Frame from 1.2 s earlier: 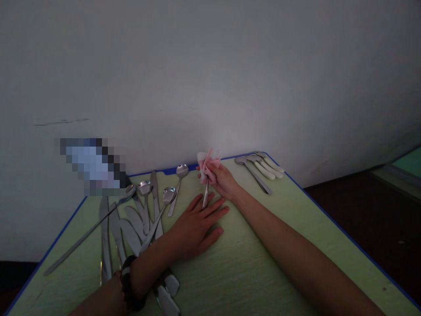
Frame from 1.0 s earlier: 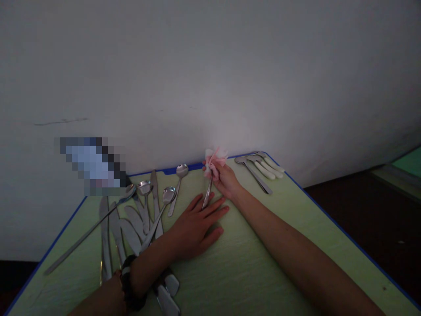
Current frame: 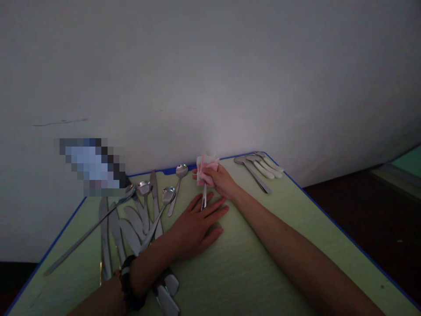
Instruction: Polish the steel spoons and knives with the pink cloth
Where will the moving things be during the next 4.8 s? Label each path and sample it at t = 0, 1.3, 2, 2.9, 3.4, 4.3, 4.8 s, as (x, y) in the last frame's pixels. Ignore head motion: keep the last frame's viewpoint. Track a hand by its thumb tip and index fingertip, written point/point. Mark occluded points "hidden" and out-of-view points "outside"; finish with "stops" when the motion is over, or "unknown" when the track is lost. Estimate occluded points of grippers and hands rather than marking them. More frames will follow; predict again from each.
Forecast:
pink cloth: (206, 170) (201, 173) (211, 166) (220, 162) (209, 169) (215, 166) (219, 162)
small steel spoon: (205, 193) (202, 194) (209, 190) (210, 186) (204, 191) (208, 188) (209, 188)
left hand: (222, 230)/(230, 208) (219, 225)/(229, 208) (219, 225)/(229, 209) (217, 223)/(221, 201) stops
right hand: (202, 169)/(198, 165) (198, 172)/(195, 180) (207, 163)/(203, 161) (215, 160)/(214, 156) (205, 170)/(200, 166) (212, 167)/(207, 163) (215, 161)/(212, 156)

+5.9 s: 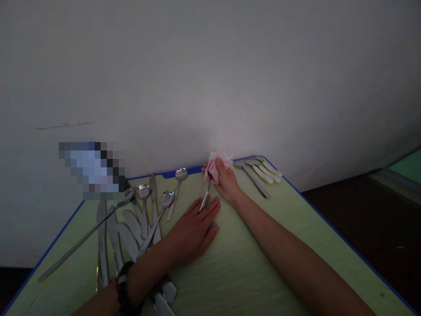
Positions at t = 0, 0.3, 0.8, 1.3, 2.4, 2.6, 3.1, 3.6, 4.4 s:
pink cloth: (216, 166) (211, 169) (207, 172) (210, 172) (211, 171) (208, 170) (220, 166) (213, 169) (218, 166)
left hand: (217, 228)/(222, 206) (218, 228)/(222, 207) (218, 228)/(223, 207) (218, 229)/(223, 207) (218, 229)/(223, 208) (218, 228)/(224, 207) (214, 226)/(222, 204) (204, 200)/(209, 191) (201, 195)/(207, 197)
right hand: (216, 156)/(209, 163) (207, 163)/(203, 169) (201, 171)/(198, 173) (203, 168)/(202, 170) (204, 166)/(203, 169) (204, 163)/(201, 173) (215, 159)/(212, 164) (212, 160)/(207, 164) (216, 157)/(210, 162)

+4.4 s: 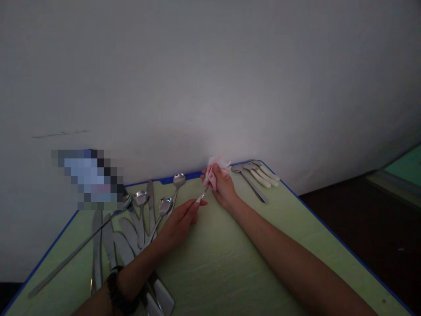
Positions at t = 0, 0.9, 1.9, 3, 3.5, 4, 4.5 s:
pink cloth: (216, 171) (213, 174) (205, 171) (205, 175) stops
right hand: (214, 163)/(208, 168) (222, 162)/(210, 164) (204, 172)/(203, 169) (204, 168)/(199, 175) (201, 170)/(197, 174) (199, 173)/(196, 177) (199, 174)/(195, 176)

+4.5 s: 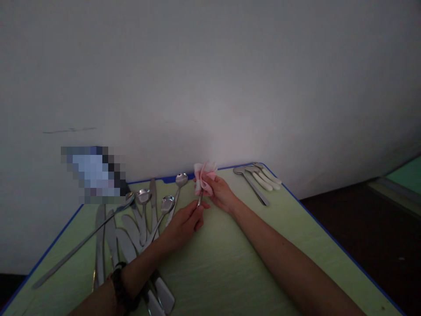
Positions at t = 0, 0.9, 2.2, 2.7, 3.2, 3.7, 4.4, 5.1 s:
pink cloth: (205, 177) (209, 177) (210, 175) (212, 174) (208, 178) (209, 176) (209, 176) (216, 173)
small steel spoon: (201, 197) (203, 194) (205, 196) (209, 197) (207, 199) (207, 199) (208, 199) (211, 189)
left hand: (203, 206)/(209, 209) (202, 203)/(208, 211) (205, 216)/(213, 209) (206, 221)/(218, 212) (209, 223)/(220, 215) (208, 222)/(219, 215) (208, 222)/(219, 215) (203, 220)/(217, 212)
right hand: (202, 175)/(198, 177) (206, 171)/(202, 174) (209, 167)/(206, 167) (212, 165)/(208, 167) (205, 181)/(204, 171) (207, 169)/(204, 170) (209, 168)/(204, 170) (225, 164)/(213, 165)

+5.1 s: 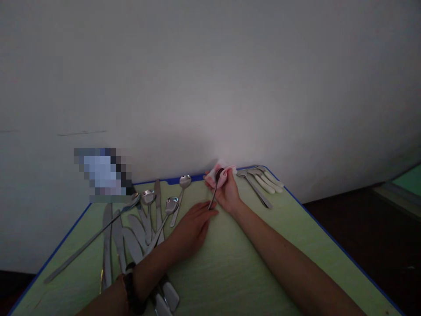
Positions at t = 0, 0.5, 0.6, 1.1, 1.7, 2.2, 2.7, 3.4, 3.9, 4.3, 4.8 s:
small steel spoon: (214, 191) (211, 199) (210, 198) (215, 193) (205, 195) (205, 194) (200, 194) (210, 198) (210, 192) (210, 194) (208, 198)
left hand: (207, 221)/(220, 214) (210, 222)/(221, 215) (210, 222)/(222, 215) (213, 227)/(225, 218) (203, 208)/(207, 212) (192, 198)/(204, 194) (193, 196)/(197, 195) (205, 202)/(211, 210) (201, 202)/(201, 221) (204, 205)/(203, 228) (203, 201)/(203, 220)
right hand: (228, 166)/(216, 168) (210, 172)/(206, 175) (212, 170)/(207, 174) (225, 165)/(219, 168) (210, 172)/(209, 170) (210, 173)/(209, 171) (207, 176)/(206, 173) (221, 165)/(214, 171) (221, 165)/(215, 168) (224, 166)/(217, 170) (219, 176)/(214, 174)

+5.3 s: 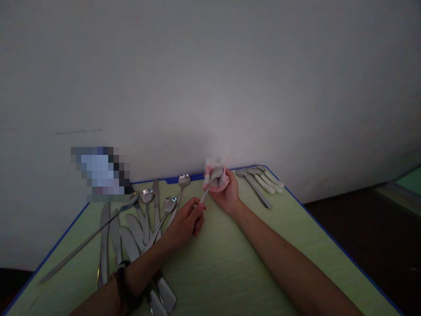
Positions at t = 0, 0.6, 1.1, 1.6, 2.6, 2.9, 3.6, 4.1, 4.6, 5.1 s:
pink cloth: (216, 176) (217, 176) (216, 175) (216, 175) (211, 175) (209, 176) (210, 176) (210, 177) (208, 178) (211, 176)
left hand: (205, 203)/(204, 211) (206, 205)/(212, 203) (206, 206)/(208, 210) (206, 203)/(213, 209) (204, 201)/(213, 212) (205, 203)/(213, 214) (204, 200)/(213, 210) (207, 205)/(214, 216) (204, 202)/(213, 210) (204, 201)/(210, 203)
right hand: (223, 167)/(214, 166) (223, 166)/(214, 165) (221, 167)/(213, 167) (226, 165)/(213, 165) (214, 174)/(210, 172) (206, 176)/(204, 176) (219, 168)/(208, 167) (209, 171)/(206, 176) (205, 177)/(201, 173) (208, 174)/(206, 171)

